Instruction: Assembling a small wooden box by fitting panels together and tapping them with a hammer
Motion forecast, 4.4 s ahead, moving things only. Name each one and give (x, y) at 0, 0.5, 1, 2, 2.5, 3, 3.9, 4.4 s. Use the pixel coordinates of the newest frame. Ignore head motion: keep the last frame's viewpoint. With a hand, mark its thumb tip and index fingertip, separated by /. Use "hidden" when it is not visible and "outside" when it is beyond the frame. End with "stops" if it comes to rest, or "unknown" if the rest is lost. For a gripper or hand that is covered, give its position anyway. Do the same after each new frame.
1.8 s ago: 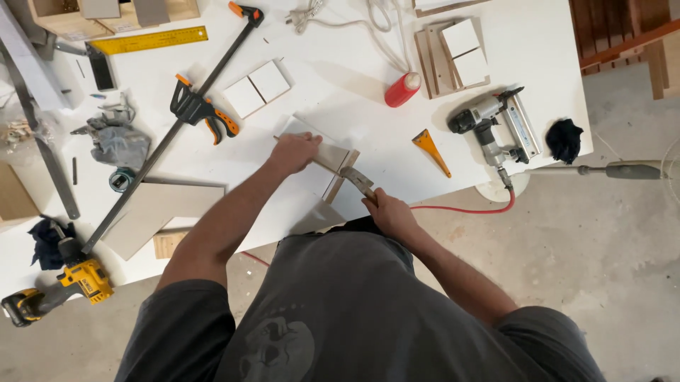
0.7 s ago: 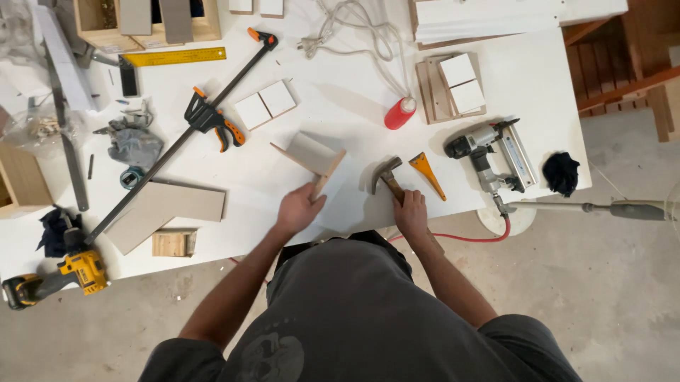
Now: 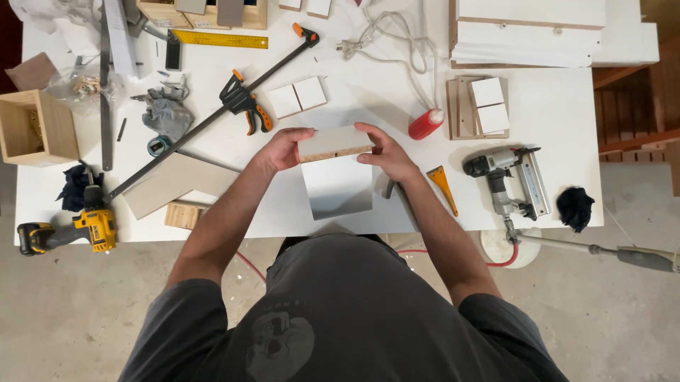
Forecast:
claw hammer with wooden handle: (397, 191) (397, 191) (397, 191) (374, 183) (362, 173) (364, 165) (360, 169) (360, 172)
white panel assembly with divider: (339, 187) (340, 170) (343, 177) (337, 180) (339, 181) (339, 182) stops
small white grooved board: (334, 142) (339, 142) (341, 150) (340, 149) (342, 149) (339, 152) (340, 155) (341, 160)
left hand: (316, 129)/(320, 132) (316, 167)/(320, 120) (326, 172)/(335, 128) (329, 173)/(332, 131) (329, 173)/(333, 132) (328, 173)/(332, 133) (331, 179)/(332, 135) (333, 181)/(332, 135)
right hand: (356, 163)/(356, 127) (358, 166)/(366, 126) (358, 174)/(363, 129) (377, 208)/(387, 214) (363, 197)/(376, 200) (363, 189)/(377, 191) stops

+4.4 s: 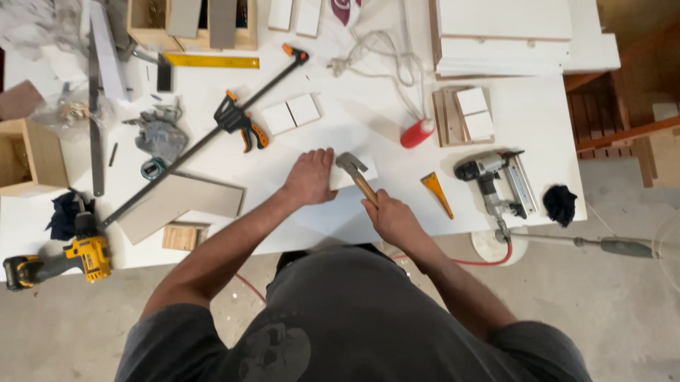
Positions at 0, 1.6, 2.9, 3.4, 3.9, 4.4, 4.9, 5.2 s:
white panel assembly with divider: (342, 199) (382, 175) (397, 178) (383, 197) (363, 192) (372, 213) (384, 210) (390, 195)
small white grooved board: (341, 173) (327, 163) (339, 159) (316, 190) (290, 186) (304, 198) (326, 208) (331, 184)
left hand: (335, 194)/(331, 150) (334, 161)/(326, 148) (348, 214)/(330, 145) (343, 194)/(338, 142) (324, 189)/(320, 146) (327, 196)/(322, 145) (313, 181)/(341, 159) (316, 173)/(323, 144)
right hand: (364, 204)/(378, 205) (416, 175)/(414, 167) (426, 183)/(430, 174) (407, 202)/(425, 175) (403, 213)/(438, 174) (416, 222)/(416, 168) (404, 207)/(408, 194) (410, 209)/(419, 200)

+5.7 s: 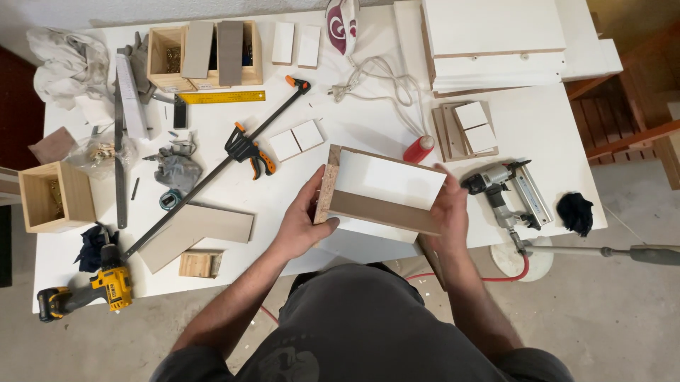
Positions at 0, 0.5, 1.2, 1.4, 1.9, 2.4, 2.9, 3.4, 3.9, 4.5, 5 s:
white panel assembly with divider: (385, 197) (377, 199) (379, 184) (383, 180) (387, 193) (394, 193) (398, 192) (375, 187) (339, 213) (330, 214) (328, 202)
small white grooved board: (327, 186) (316, 182) (318, 176) (327, 173) (334, 182) (339, 183) (341, 183) (337, 180) (327, 193) (329, 193) (334, 169)
left hand: (337, 226)/(323, 171) (328, 214)/(324, 178) (329, 209)/(309, 159) (332, 210)/(313, 158) (341, 212)/(324, 166) (340, 218)/(329, 165) (342, 220)/(331, 165) (330, 211)/(318, 159) (320, 205)/(320, 202) (318, 200)/(316, 205) (329, 192)/(314, 179)
right hand: (456, 192)/(444, 172) (428, 193)/(429, 178) (414, 229)/(442, 170) (410, 220)/(423, 179) (417, 213)/(415, 204) (423, 221)/(419, 208) (429, 225)/(423, 209) (382, 236)/(396, 196) (336, 221)/(342, 221) (333, 220)/(339, 222) (373, 223)/(382, 214)

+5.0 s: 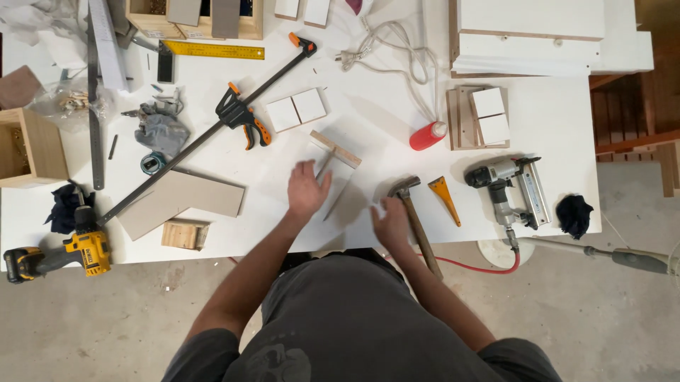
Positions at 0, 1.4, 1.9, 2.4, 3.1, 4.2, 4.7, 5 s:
claw hammer with wooden handle: (413, 216) (341, 188) (358, 188) (331, 180) (322, 161) (345, 194) (365, 190) (392, 204)
small white grooved board: (335, 150) (337, 149) (339, 146) (338, 149) (341, 144) (344, 147) (350, 126) (350, 126)
left hand: (327, 173)/(312, 157) (308, 189)/(315, 180) (308, 189)/(314, 180) (307, 192)/(312, 182) (309, 192)/(314, 180) (310, 190)/(314, 180) (305, 193)/(309, 184) (313, 186)/(316, 185)
right hand: (370, 209)/(380, 201) (357, 208)/(365, 199) (365, 210)/(373, 205) (339, 201)/(346, 193) (324, 175)/(332, 160) (357, 205)/(367, 201) (370, 208)/(379, 202) (391, 213)/(388, 210)

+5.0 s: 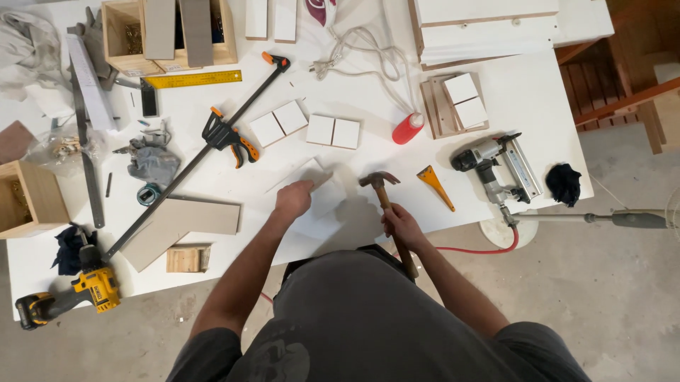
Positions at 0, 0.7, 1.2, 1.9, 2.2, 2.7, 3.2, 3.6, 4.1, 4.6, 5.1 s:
claw hammer with wooden handle: (385, 201) (381, 201) (385, 200) (371, 204) (368, 206) (393, 198) (384, 199) (371, 205) (396, 195) (396, 200) (396, 200)
white panel assembly with divider: (310, 188) (312, 190) (309, 191) (311, 194) (309, 192) (309, 193) (306, 192) (303, 195) (304, 193) (332, 200) (332, 197)
left hand: (306, 195)/(310, 194) (313, 218)/(319, 185) (314, 218)/(318, 185) (316, 199)/(320, 186) (313, 201)/(318, 186) (311, 202)/(317, 187) (311, 200)/(314, 185) (308, 202)/(312, 187) (318, 205)/(314, 190) (328, 200)/(326, 189) (332, 200)/(331, 189)
right hand: (386, 210)/(382, 207) (378, 205)/(376, 218) (384, 204)/(381, 216) (373, 209)/(372, 221) (374, 209)/(371, 221) (390, 204)/(386, 216) (383, 205)/(380, 216) (372, 210)/(369, 222) (390, 203)/(403, 202) (356, 197)/(358, 182) (358, 192)/(361, 184)

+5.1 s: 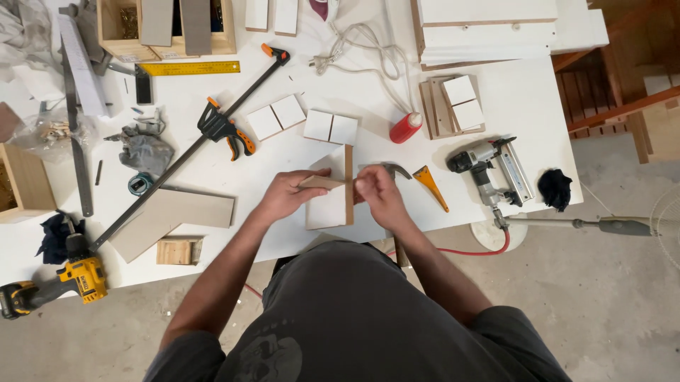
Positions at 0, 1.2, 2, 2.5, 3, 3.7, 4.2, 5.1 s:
white panel assembly with divider: (329, 189) (188, 274) (269, 174) (274, 168) (271, 170) (267, 168) (272, 167) (308, 175)
small white grooved board: (276, 117) (271, 117) (331, 191) (334, 185) (333, 185) (339, 182) (338, 182) (331, 188)
left hand: (329, 192)/(328, 181) (180, 288)/(179, 286) (281, 205)/(273, 192) (283, 199)/(276, 186) (280, 202)/(272, 188) (275, 205)/(270, 192) (286, 204)/(277, 190) (304, 204)/(301, 196)
right hand: (355, 185)/(359, 177) (286, 131)/(265, 99) (335, 185)/(339, 182) (339, 180)/(341, 181) (337, 191)/(341, 182) (335, 164)/(350, 159) (346, 169)/(347, 162) (342, 179)/(338, 181)

